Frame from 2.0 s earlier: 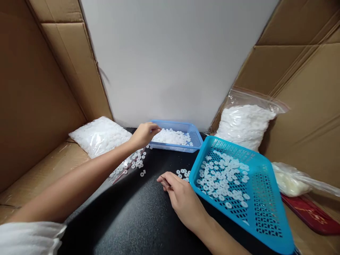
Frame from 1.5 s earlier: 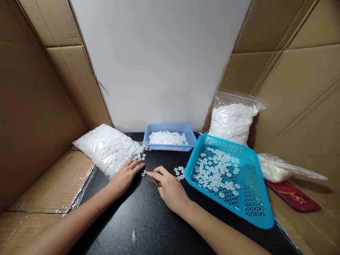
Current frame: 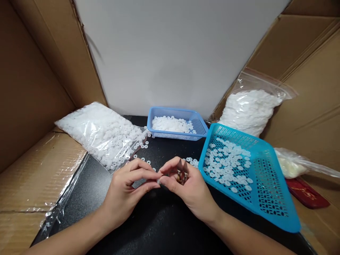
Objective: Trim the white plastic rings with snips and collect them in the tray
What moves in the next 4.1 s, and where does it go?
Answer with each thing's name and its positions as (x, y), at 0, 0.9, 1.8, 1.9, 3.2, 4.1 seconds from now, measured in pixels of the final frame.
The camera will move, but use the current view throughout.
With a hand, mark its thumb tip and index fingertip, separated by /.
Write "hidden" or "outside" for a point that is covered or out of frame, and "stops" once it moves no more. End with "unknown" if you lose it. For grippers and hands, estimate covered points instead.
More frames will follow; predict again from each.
small metal snips: (181, 175) (182, 174) (173, 182) (173, 180) (182, 189) (172, 202)
left hand: (161, 180)/(164, 178) (161, 177)/(158, 178) (155, 179)/(162, 165) (154, 179)/(162, 163) (153, 180)/(157, 192) (156, 180)/(156, 187)
right hand: (158, 176)/(161, 173) (158, 176)/(160, 179) (169, 179)/(161, 184) (168, 178)/(162, 183) (158, 185)/(156, 189) (160, 196)/(161, 207)

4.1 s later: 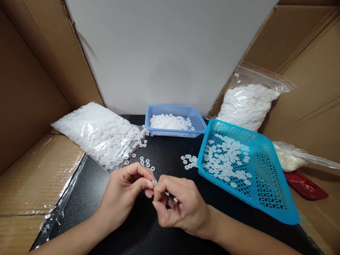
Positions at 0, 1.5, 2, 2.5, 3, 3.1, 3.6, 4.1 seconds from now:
small metal snips: (171, 200) hidden (168, 211) (157, 171) (148, 161) (148, 162) (154, 160) (171, 156)
white plastic ring: (154, 182) (182, 154) hidden hidden hidden hidden hidden hidden
left hand: (155, 179)/(154, 186) (186, 157)/(187, 153) (158, 148)/(162, 153) (141, 166)/(144, 171) (138, 168)/(137, 172) (139, 168)/(138, 172) (145, 150)/(142, 151) (154, 167)/(151, 155)
right hand: (158, 195)/(160, 206) outside/(148, 254) (152, 203)/(144, 206) (156, 169)/(152, 174) (141, 162)/(143, 163) (140, 162)/(141, 160) (143, 161)/(143, 156) (152, 160)/(155, 161)

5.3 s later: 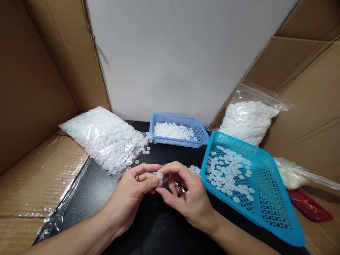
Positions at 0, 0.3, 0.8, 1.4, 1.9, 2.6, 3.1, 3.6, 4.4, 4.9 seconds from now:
stack of white plastic rings: (159, 179) (161, 185) (162, 187) stops
left hand: (165, 176)/(163, 169) (164, 175)/(164, 165) (164, 176)/(167, 167) (165, 179)/(167, 167) (168, 183)/(167, 168) (167, 179)/(169, 177) (168, 187)/(168, 176) (168, 185)/(167, 173) (167, 186)/(169, 169) (166, 182)/(168, 171)
right hand: (157, 187)/(159, 177) (158, 193)/(159, 180) (161, 192)/(160, 181) (159, 196)/(160, 182) (160, 199)/(159, 183) (162, 196)/(162, 182) (161, 199)/(160, 183) (161, 198)/(159, 181) (162, 193)/(161, 180) (160, 195)/(159, 182)

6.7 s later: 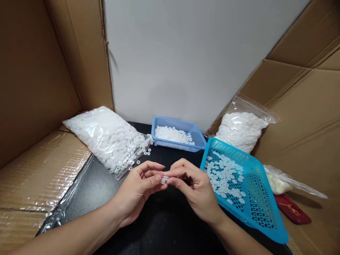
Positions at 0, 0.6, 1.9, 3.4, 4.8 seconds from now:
small metal snips: (186, 179) (175, 191) (177, 180) (200, 176) (196, 175)
stack of white plastic rings: (164, 180) (167, 174) (169, 180) (172, 183) (176, 177)
left hand: (168, 174)/(163, 169) (169, 170)/(167, 169) (178, 180)/(173, 179) (178, 188)/(173, 182) (169, 169)/(170, 176)
right hand: (167, 174)/(162, 176) (171, 191)/(172, 197) (182, 180)/(172, 166) (189, 176)/(184, 180) (174, 177)/(175, 173)

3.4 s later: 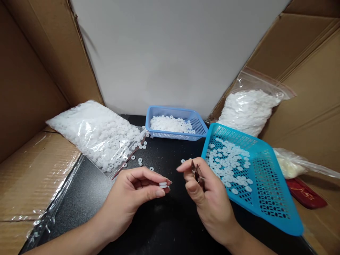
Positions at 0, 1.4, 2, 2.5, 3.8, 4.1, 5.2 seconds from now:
small metal snips: (197, 174) (193, 171) (194, 175) (191, 178) (184, 178) (187, 181) (166, 177)
stack of white plastic rings: (163, 185) (169, 175) (166, 184) (164, 183) (165, 189) (164, 190) (155, 172)
left hand: (170, 190)/(165, 183) (160, 167)/(163, 174) (172, 181)/(169, 187) (168, 186)/(165, 185) (170, 192)/(165, 190) (172, 189)/(168, 173) (162, 175)/(158, 170)
right hand: (182, 176)/(178, 178) (167, 176)/(168, 170) (167, 177)/(167, 174) (166, 181)/(166, 180) (166, 185)/(161, 189) (167, 181)/(161, 182) (172, 180)/(164, 161)

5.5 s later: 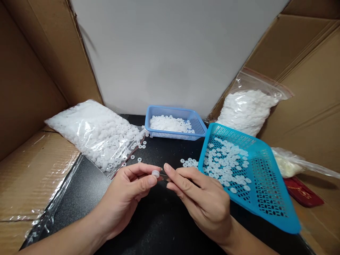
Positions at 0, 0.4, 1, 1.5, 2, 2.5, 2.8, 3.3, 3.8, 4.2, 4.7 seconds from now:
small metal snips: (165, 176) (166, 180) (166, 183) (166, 183) (165, 181) (180, 169) (171, 178) (165, 181) (166, 184) (166, 184) (181, 169)
stack of white plastic rings: (156, 174) (158, 178) (159, 180) (159, 180) (159, 183) (162, 187) (160, 182) (158, 179) (159, 182) (159, 182) (161, 186)
left hand: (163, 176)/(158, 171) (167, 179)/(163, 176) (167, 183)/(164, 181) (165, 183)/(163, 183) (166, 187)/(163, 187) (167, 191)/(169, 186) (166, 186)/(166, 181) (165, 182)/(162, 179) (166, 186)/(162, 182) (166, 187)/(163, 184) (168, 191)/(162, 189)
right hand: (172, 179)/(162, 161) (174, 182)/(164, 164) (174, 183)/(160, 168) (174, 182)/(161, 171) (176, 181)/(161, 170) (180, 171)/(171, 152) (177, 179)/(167, 162) (174, 182)/(161, 167) (174, 184)/(160, 168) (175, 184)/(160, 169) (175, 172)/(169, 163)

